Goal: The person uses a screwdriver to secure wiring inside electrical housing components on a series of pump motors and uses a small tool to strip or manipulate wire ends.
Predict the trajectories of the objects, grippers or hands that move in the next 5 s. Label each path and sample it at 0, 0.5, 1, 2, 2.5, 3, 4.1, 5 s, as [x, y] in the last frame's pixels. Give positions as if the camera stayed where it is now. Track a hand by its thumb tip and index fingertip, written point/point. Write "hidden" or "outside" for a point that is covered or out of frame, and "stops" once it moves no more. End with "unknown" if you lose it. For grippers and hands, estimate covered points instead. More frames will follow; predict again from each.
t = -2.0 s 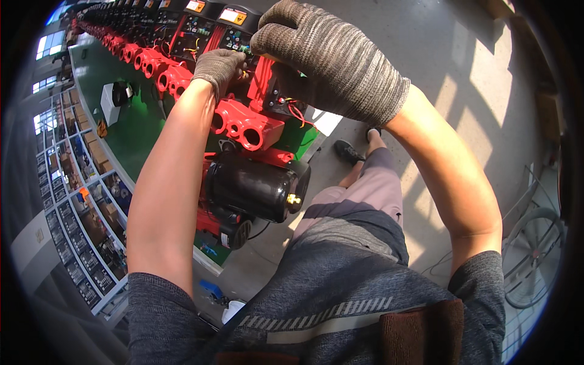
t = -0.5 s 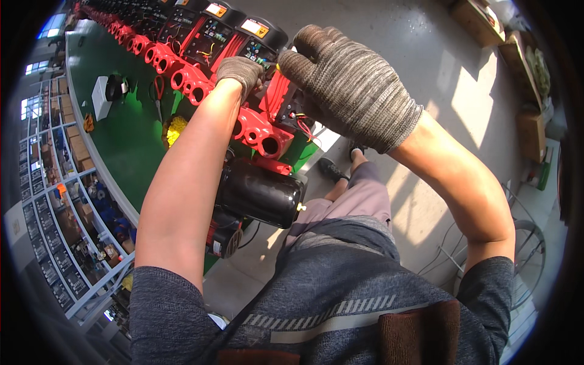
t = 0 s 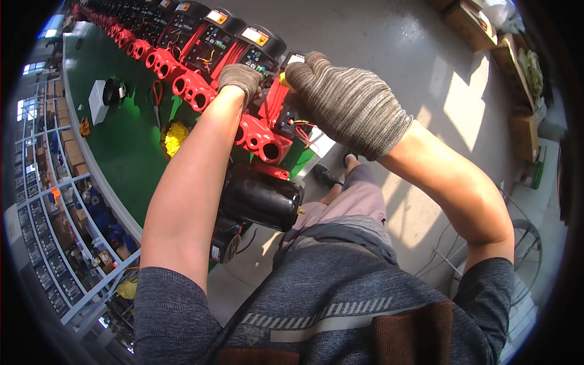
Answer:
yellow-handled screwdriver: [283, 78] [285, 76] [291, 72] [292, 78] [293, 78] [286, 77] [388, 111] [362, 38]
left hand: [257, 90]/[258, 84] [261, 91]/[259, 84] [261, 83]/[261, 81] [257, 90]/[259, 84] [266, 92]/[261, 82] [269, 92]/[261, 82] [260, 81]/[262, 82] [231, 124]/[220, 112]
right hand: [296, 96]/[296, 68] [296, 99]/[300, 79] [302, 95]/[298, 74] [296, 85]/[304, 73] [310, 100]/[312, 93] [300, 92]/[301, 80] [402, 115]/[394, 110] [404, 67]/[381, 36]

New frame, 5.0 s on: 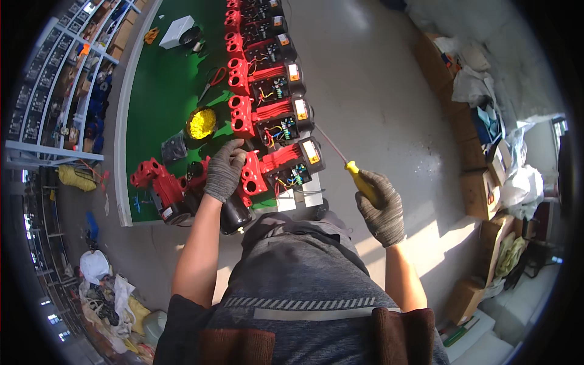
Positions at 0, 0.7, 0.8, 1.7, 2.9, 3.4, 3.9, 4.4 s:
yellow-handled screwdriver: [349, 164] [351, 170] [355, 163] [311, 136] [228, 193] [249, 208] [252, 209] [248, 203]
red pump with black pressure tank: [228, 208] [228, 208] [228, 208] [228, 208] [227, 192] [235, 192] [237, 193] [233, 189]
left hand: [242, 151]/[242, 137] [263, 101]/[263, 90] [249, 95]/[251, 84] [182, 210]/[178, 202] [229, 213]/[224, 201] [234, 209]/[232, 194] [234, 185]/[240, 179] [229, 181]/[236, 174]
right hand: [360, 197]/[362, 170] [331, 185]/[336, 186] [334, 177]/[341, 178] [301, 151]/[303, 147] [229, 195]/[218, 178] [246, 213]/[244, 191] [247, 213]/[250, 190] [243, 210]/[247, 186]

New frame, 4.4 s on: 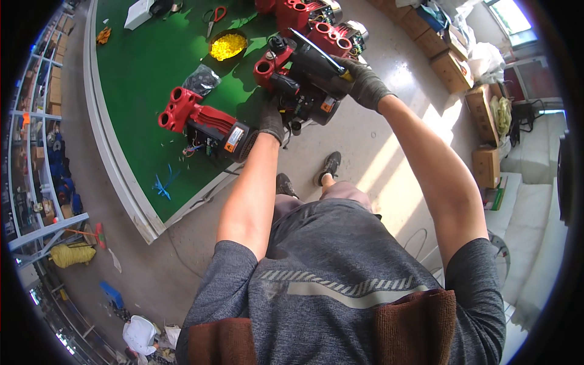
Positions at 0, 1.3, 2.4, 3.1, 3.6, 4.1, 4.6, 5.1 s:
yellow-handled screwdriver: [339, 69] [340, 71] [297, 115] [320, 112] [384, 175] [397, 182] [410, 134] [418, 76]
left hand: [279, 92]/[281, 85] [292, 112]/[291, 107] [287, 126]/[288, 118] [290, 114]/[291, 105] [297, 111]/[296, 107] [289, 112]/[291, 108] [294, 139]/[290, 130] [339, 45]/[334, 38]
right hand: [337, 79]/[332, 54] [333, 79]/[328, 54] [296, 121]/[298, 111] [318, 122]/[320, 113] [379, 181]/[380, 176] [391, 189]/[392, 183] [412, 150]/[409, 131] [425, 89]/[421, 74]

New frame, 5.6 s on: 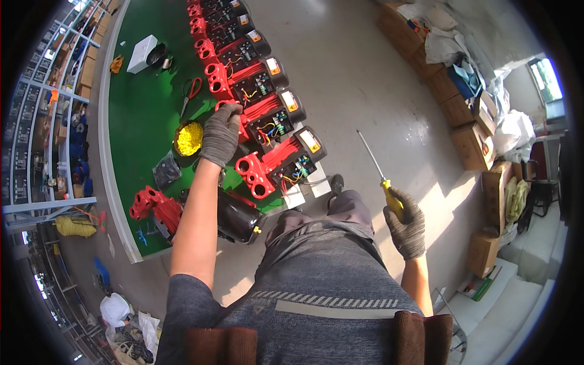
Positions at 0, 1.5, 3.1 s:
yellow-handled screwdriver: [384, 181] [254, 87] [273, 83]
left hand: [237, 112]/[241, 104] [250, 96]/[251, 95] [259, 97]/[263, 93]
right hand: [387, 208]/[393, 187] [255, 91]/[258, 90] [266, 88]/[273, 88]

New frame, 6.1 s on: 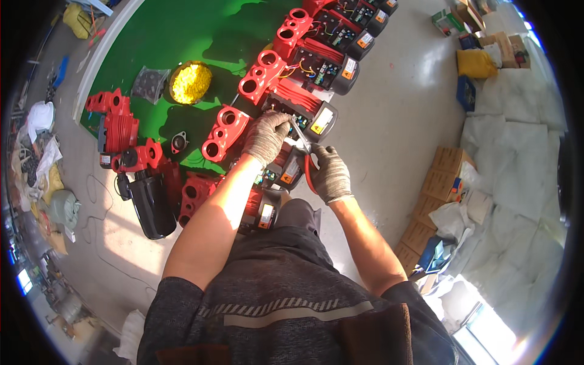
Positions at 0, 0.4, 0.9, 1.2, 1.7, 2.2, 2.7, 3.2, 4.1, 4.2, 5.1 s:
red-handled scissors: [307, 150] [307, 149] [306, 148] [307, 148] [306, 147] [305, 146] [306, 149] [334, 137] [311, 159] [310, 158] [306, 155]
right hand: [307, 156]/[314, 142] [305, 156]/[314, 144] [302, 154]/[314, 144] [302, 155]/[314, 144] [300, 154]/[311, 147] [302, 152]/[312, 142] [299, 153]/[304, 148] [320, 140]/[325, 136] [312, 166]/[317, 156] [311, 163]/[316, 153] [307, 159]/[312, 150]

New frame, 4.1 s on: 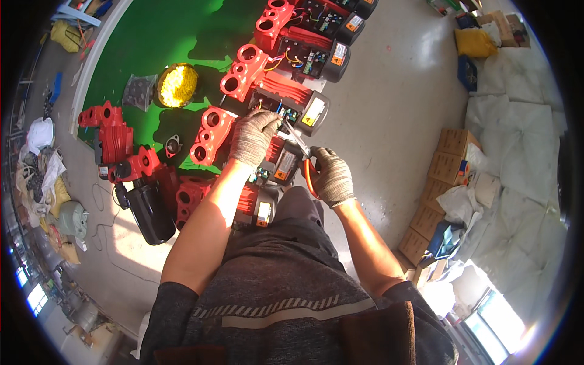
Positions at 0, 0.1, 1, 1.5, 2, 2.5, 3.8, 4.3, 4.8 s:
red-handled scissors: [306, 152] [304, 152] [300, 149] [299, 146] [300, 145] [294, 149] [215, 36] stops
right hand: [308, 160]/[312, 149] [306, 157]/[311, 146] [302, 153]/[307, 142] [298, 149]/[305, 141] [296, 148]/[306, 141] [288, 154]/[294, 146] [256, 67]/[245, 60] [286, 111]/[287, 106] [288, 113]/[288, 103]

